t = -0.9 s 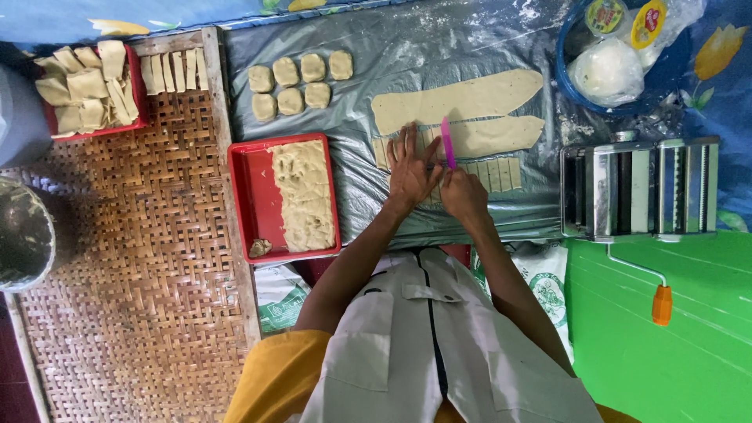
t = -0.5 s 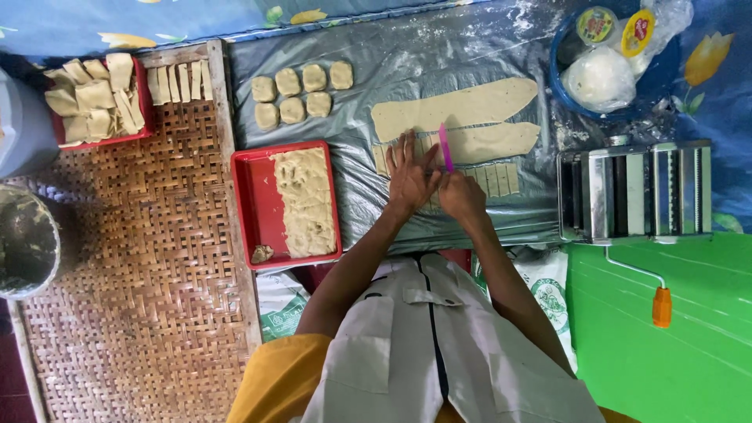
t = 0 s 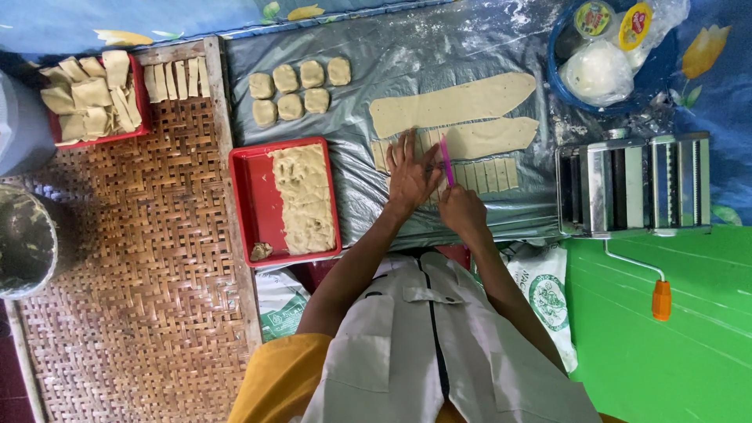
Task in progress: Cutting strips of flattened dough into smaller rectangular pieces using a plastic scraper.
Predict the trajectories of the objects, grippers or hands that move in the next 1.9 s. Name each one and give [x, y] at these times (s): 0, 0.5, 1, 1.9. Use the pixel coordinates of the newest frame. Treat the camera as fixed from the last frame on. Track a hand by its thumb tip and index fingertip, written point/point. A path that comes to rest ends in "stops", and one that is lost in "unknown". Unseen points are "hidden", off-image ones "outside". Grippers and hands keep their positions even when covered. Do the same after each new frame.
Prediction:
pink plastic scraper knife: [447, 162] [449, 173] [444, 153] [454, 145]
right hand: [445, 189]/[449, 202] [452, 197]/[452, 210] [445, 178]/[447, 191] [456, 172]/[460, 181]

